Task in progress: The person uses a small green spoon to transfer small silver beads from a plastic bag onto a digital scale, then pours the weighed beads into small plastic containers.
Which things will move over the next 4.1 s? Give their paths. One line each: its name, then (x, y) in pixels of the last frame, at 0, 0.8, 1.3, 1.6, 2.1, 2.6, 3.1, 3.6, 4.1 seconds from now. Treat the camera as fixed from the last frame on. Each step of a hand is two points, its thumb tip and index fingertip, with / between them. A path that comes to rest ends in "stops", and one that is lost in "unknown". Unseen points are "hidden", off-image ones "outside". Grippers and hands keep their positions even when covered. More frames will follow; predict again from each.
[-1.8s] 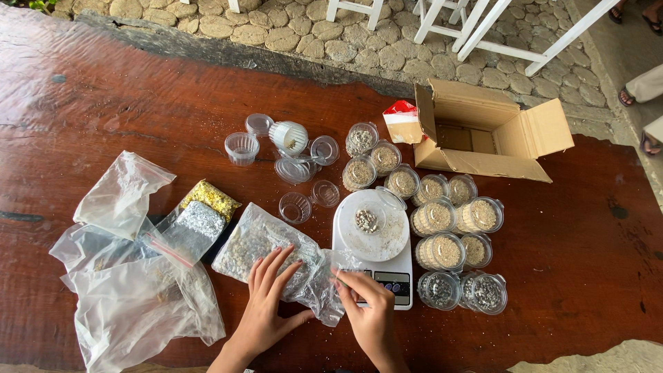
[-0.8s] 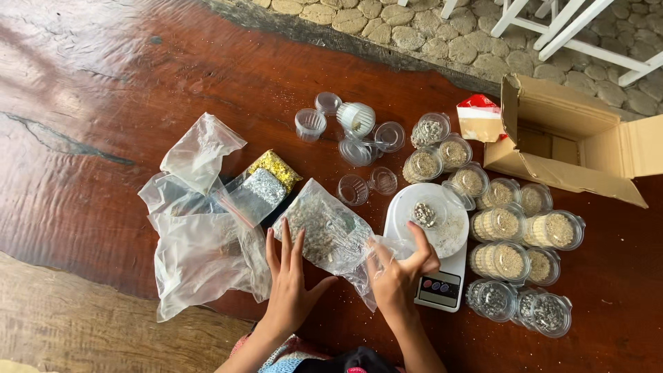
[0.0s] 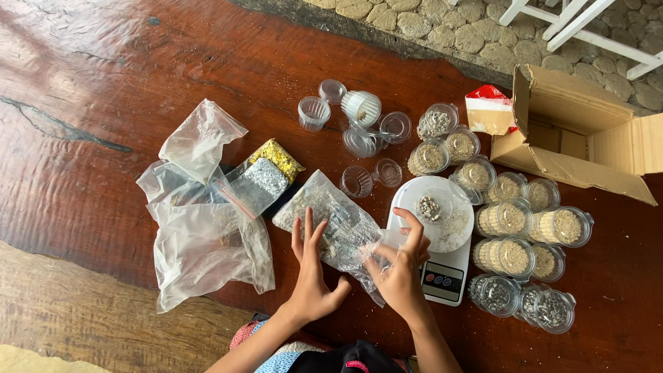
small green spoon: (354, 251) (396, 259) (455, 239) (453, 220) (451, 215) (456, 213) (460, 214) (465, 212) (465, 212)
left hand: (343, 276)/(328, 224) (344, 262)/(330, 224) stops
right hand: (366, 262)/(372, 263) (413, 263)/(413, 269) (481, 254)/(482, 258) (477, 232)/(474, 238) (472, 225)/(472, 229) (475, 220)/(478, 229) (483, 223)/(483, 233) stops

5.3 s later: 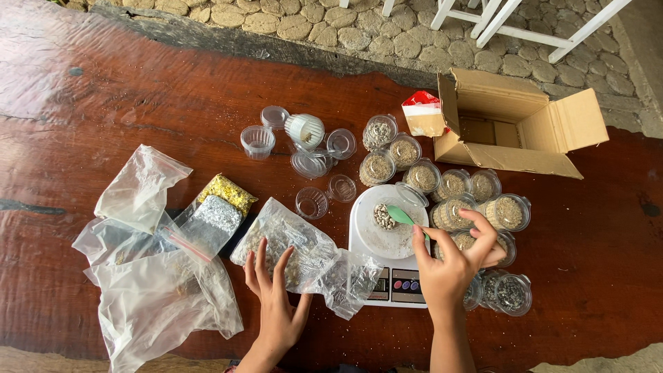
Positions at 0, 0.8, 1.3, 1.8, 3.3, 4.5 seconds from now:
small green spoon: (405, 219) (350, 271) (324, 269) (326, 278) (409, 222) (412, 218)
left hand: (308, 289)/(294, 252) (293, 297)/(276, 266) (299, 292)/(283, 267) stops
right hand: (415, 226)/(421, 235) (366, 280)/(366, 274) (326, 275)/(332, 271) (339, 277)/(344, 280) (429, 235)/(431, 242) (428, 232)/(432, 239)

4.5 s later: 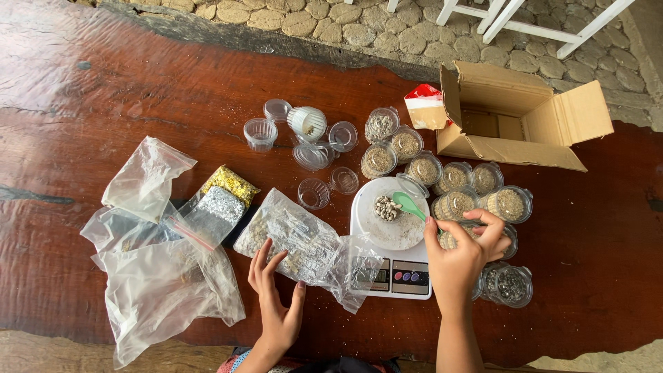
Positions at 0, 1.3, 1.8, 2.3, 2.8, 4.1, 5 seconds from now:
small green spoon: (412, 207) (352, 263) (318, 272) (321, 269) (337, 267) (405, 265) (409, 214)
right hand: (428, 221)/(432, 227) (373, 267)/(380, 265) (323, 279)/(334, 262) (324, 279)/(325, 272) (350, 268)/(347, 268) (432, 277)/(426, 278) (434, 225)/(433, 234)

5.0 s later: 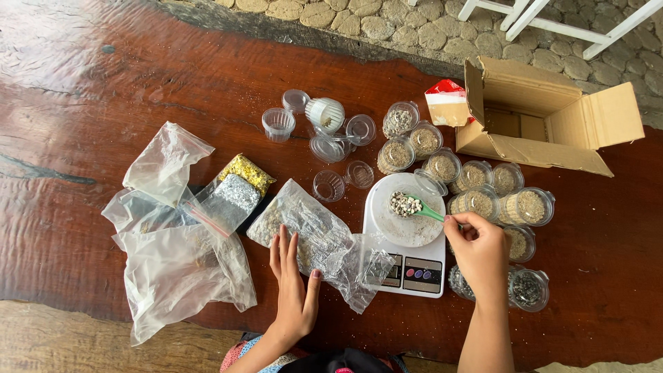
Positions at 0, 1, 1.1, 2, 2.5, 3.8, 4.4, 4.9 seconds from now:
small green spoon: (424, 209) (429, 205) (427, 208) (428, 207) (426, 206) (335, 258) (332, 268) (345, 274)
clear plastic bag of silver-white beads: (313, 239) (313, 240) (314, 240) (312, 241) (313, 241) (307, 243) (302, 246) (301, 253)
left hand: (314, 270)/(295, 235) (316, 270)/(297, 234) (315, 270)/(299, 234) (315, 270)/(298, 234) (314, 271)/(297, 235) (310, 274)/(296, 238) (309, 274)/(294, 238) (302, 285)/(291, 238)
right hand: (449, 221)/(447, 231) (453, 220)/(450, 229) (451, 220)/(450, 230) (452, 222)/(451, 230) (449, 221)/(449, 230) (351, 269)/(353, 272) (331, 274)/(329, 264) (359, 283)/(356, 289)

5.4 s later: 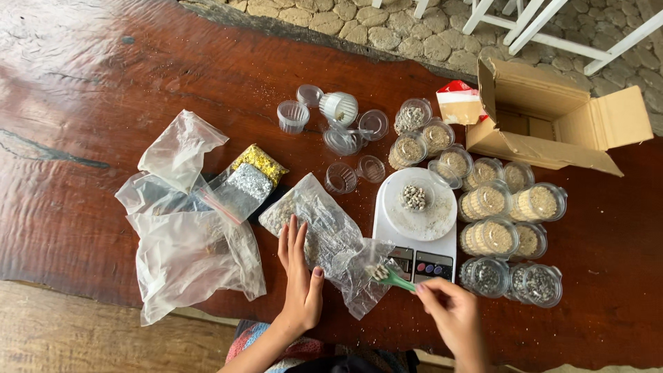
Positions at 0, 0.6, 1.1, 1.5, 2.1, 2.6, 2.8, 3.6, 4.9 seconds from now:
small green spoon: (394, 279) (442, 207) (444, 203) (444, 204) (445, 202) (443, 198) (439, 199) (439, 198) (344, 258)
right hand: (421, 293)/(414, 296) (470, 217)/(464, 221) (471, 214)/(463, 220) (473, 217)/(468, 227) (471, 213)/(467, 225) (469, 211)/(467, 220) (465, 211)/(462, 223) (464, 210)/(463, 221) (350, 268)/(355, 270)

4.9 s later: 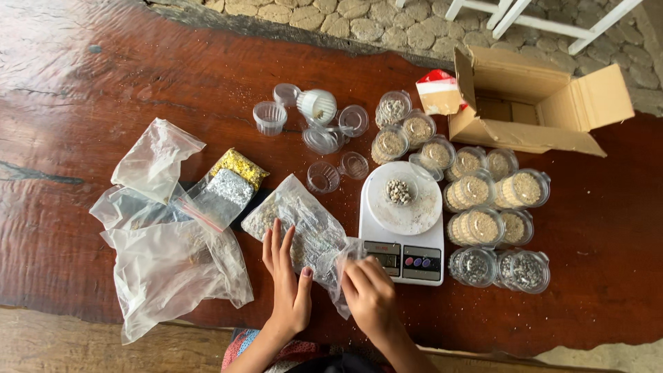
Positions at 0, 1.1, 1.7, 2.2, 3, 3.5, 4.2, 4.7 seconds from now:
small green spoon: (329, 257) (331, 252) (325, 259) (331, 252) (327, 261) (366, 268) (426, 196) (433, 190)
left hand: (307, 269)/(293, 228) (294, 291)/(287, 229) (295, 295)/(287, 230) (294, 292)/(289, 230) (301, 305)/(294, 233) stops
right hand: (337, 267)/(341, 268) (344, 267)/(349, 263) (334, 271)/(330, 255) (344, 259)/(344, 253) (335, 266)/(335, 273) (389, 274)/(383, 272) (457, 204)/(453, 203) (458, 199)/(454, 201)

